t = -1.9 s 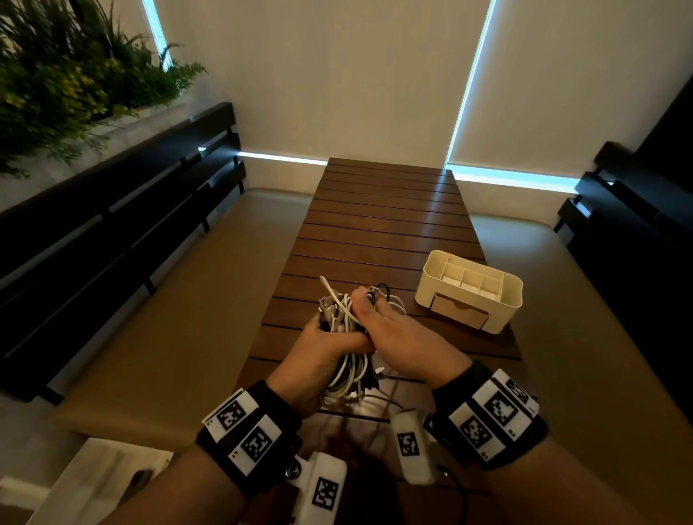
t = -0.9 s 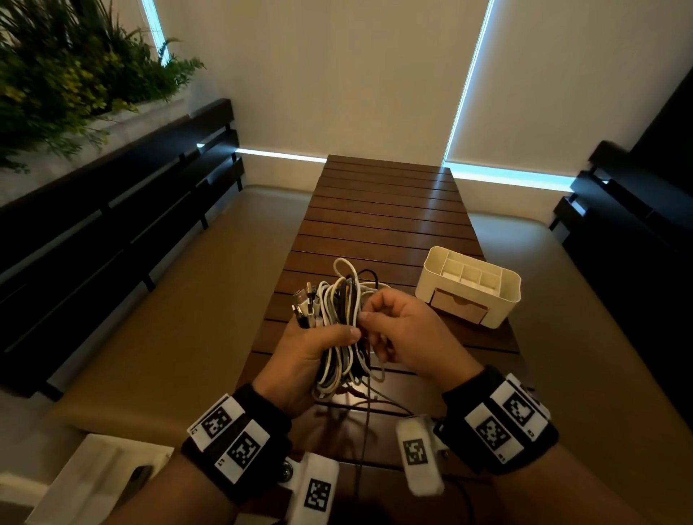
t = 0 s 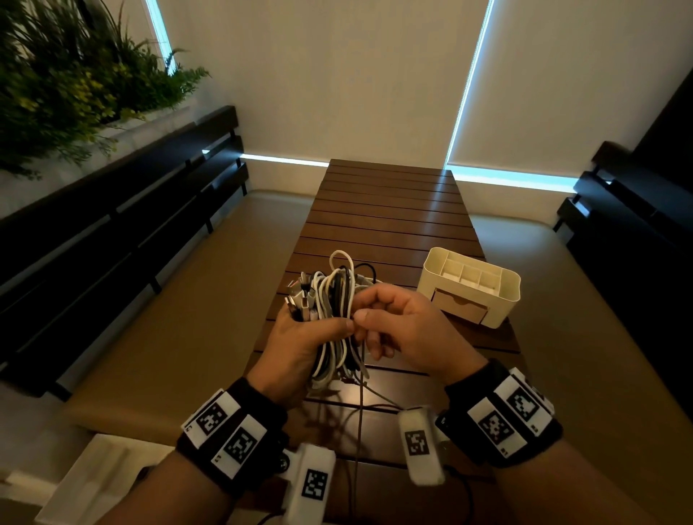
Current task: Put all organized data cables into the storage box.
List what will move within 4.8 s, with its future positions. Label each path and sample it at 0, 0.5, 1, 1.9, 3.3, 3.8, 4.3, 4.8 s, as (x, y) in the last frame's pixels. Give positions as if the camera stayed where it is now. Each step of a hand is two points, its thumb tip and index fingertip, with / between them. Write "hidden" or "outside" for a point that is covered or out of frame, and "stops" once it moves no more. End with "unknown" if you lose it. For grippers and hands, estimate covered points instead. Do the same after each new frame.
coiled bundle of data cables: (335, 320) (345, 330) (335, 332) (302, 309) (340, 322) (345, 320) (339, 313) (317, 304)
left hand: (353, 323)/(357, 304) (369, 335)/(377, 309) (357, 342)/(362, 325) (327, 319)/(332, 313) (359, 332)/(359, 289) (381, 341)/(377, 293) (367, 314)/(369, 282) (343, 312)/(348, 309)
right hand: (356, 313)/(350, 312) (358, 310)/(366, 314) (396, 295)/(403, 257) (404, 291)/(410, 288) (387, 280)/(348, 302) (363, 277)/(332, 264) (367, 277)/(366, 248) (332, 354)/(321, 345)

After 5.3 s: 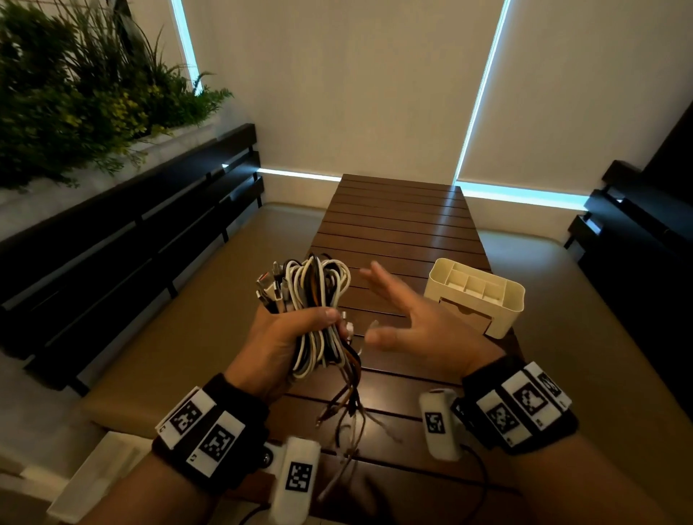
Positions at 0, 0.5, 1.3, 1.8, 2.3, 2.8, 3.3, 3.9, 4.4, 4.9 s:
coiled bundle of data cables: (314, 312) (297, 285) (338, 316) (348, 322) (349, 325) (344, 328) (341, 323) (356, 322) (361, 325) (361, 329)
left hand: (334, 316)/(342, 304) (318, 280)/(321, 279) (355, 310)/(366, 319) (361, 317)/(366, 294) (359, 323)/(370, 302) (367, 317)/(372, 305) (363, 325)/(377, 312) (380, 322)/(386, 283) (392, 329)/(392, 291) (395, 346)/(372, 280)
right hand: (357, 338)/(370, 258) (389, 289)/(377, 301) (388, 296)/(410, 261) (383, 284)/(387, 263) (399, 271)/(379, 295) (383, 278)/(379, 270) (401, 269)/(400, 272) (382, 267)/(370, 265) (384, 262)/(361, 268) (385, 263)/(358, 301)

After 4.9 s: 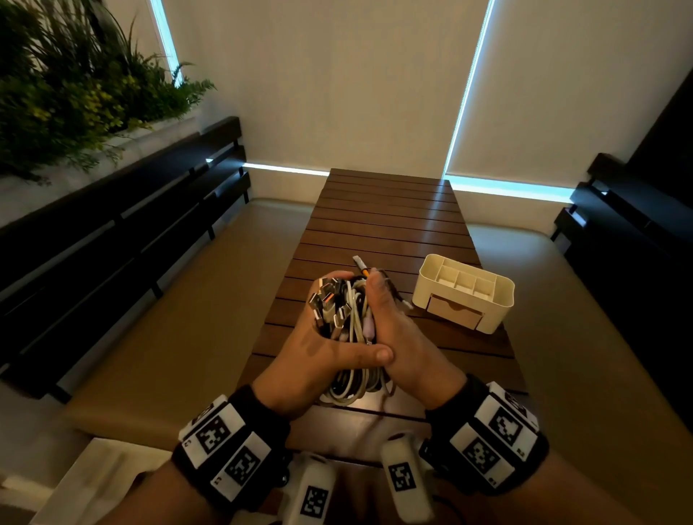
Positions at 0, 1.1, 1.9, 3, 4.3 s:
coiled bundle of data cables: (350, 334) (322, 324) (299, 299) (310, 298) (300, 300)
left hand: (386, 352)/(361, 282) (337, 323)/(349, 294) (320, 296)/(325, 282) (327, 288)/(330, 276) (321, 298)/(323, 291)
right hand: (374, 266)/(347, 306) (370, 299)/(364, 303) (346, 352)/(345, 346) (339, 311)/(340, 302) (347, 306)/(356, 312)

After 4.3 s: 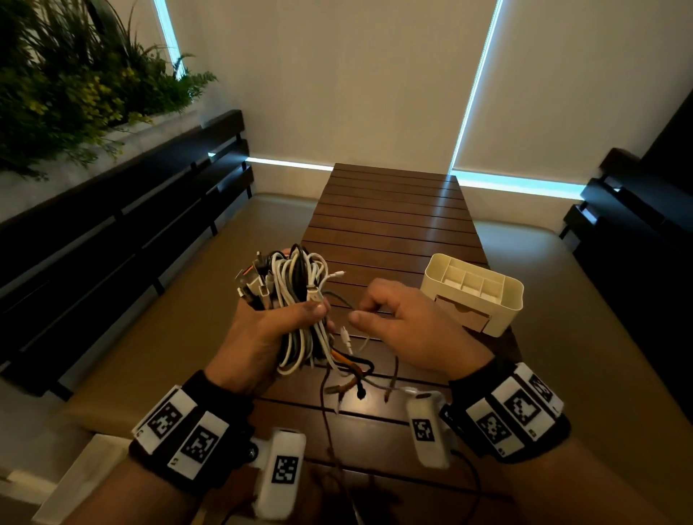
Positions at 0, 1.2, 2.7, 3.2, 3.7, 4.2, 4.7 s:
coiled bundle of data cables: (299, 308) (296, 298) (335, 342) (296, 323) (304, 323) (309, 326) (317, 341)
left hand: (321, 308)/(324, 297) (325, 294)/(327, 288) (367, 344)/(372, 307) (324, 316)/(333, 309) (327, 326)/(345, 303) (332, 328)/(342, 312) (331, 368)/(357, 341)
right hand: (349, 314)/(359, 321) (353, 310)/(326, 356) (345, 318)/(341, 284) (350, 313)/(347, 312) (335, 318)/(333, 314) (335, 327)/(361, 325) (355, 329)/(330, 262)

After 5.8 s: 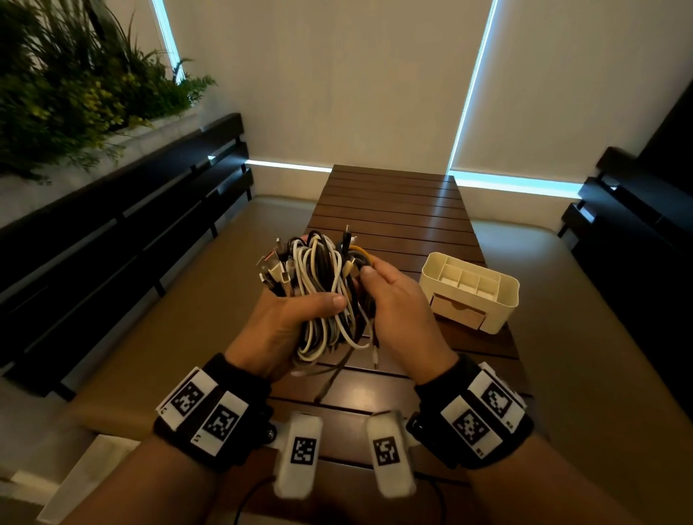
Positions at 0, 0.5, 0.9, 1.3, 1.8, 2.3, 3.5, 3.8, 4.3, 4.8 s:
coiled bundle of data cables: (323, 297) (326, 292) (324, 294) (320, 300) (313, 304) (313, 307) (305, 297) (305, 296) (285, 288) (300, 307)
left hand: (345, 296)/(350, 268) (347, 292)/(350, 261) (348, 296)/(354, 268) (345, 302)/(350, 267) (339, 304)/(342, 268) (332, 300)/(336, 274) (327, 289)/(333, 281) (324, 288)/(326, 278) (308, 279)/(315, 277) (327, 308)/(333, 292)
right hand: (366, 265)/(342, 252) (357, 257)/(344, 254) (357, 258)/(333, 244) (349, 270)/(326, 250) (338, 276)/(323, 260) (354, 266)/(337, 264) (340, 299)/(324, 284) (341, 293)/(333, 291) (353, 291)/(334, 318) (404, 244)/(370, 274)

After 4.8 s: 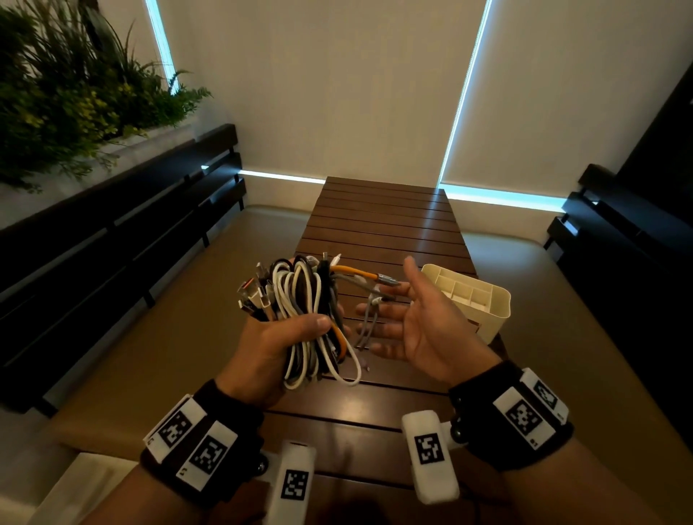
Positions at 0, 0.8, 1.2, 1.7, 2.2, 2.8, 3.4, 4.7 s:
coiled bundle of data cables: (304, 319) (299, 316) (300, 311) (306, 309) (306, 311) (289, 290) (317, 332) (325, 330)
left hand: (333, 320)/(335, 304) (320, 314)/(325, 296) (316, 308)/(324, 287) (329, 302)/(330, 280) (327, 300)/(325, 280) (314, 291)/(314, 281) (338, 327)/(336, 313) (351, 330)/(351, 298)
right hand: (405, 257)/(371, 286) (377, 280)/(371, 255) (342, 292)/(332, 287) (338, 304)/(326, 298) (341, 302)/(330, 299) (367, 308)/(354, 354) (388, 311)/(375, 294) (355, 313)/(339, 305)

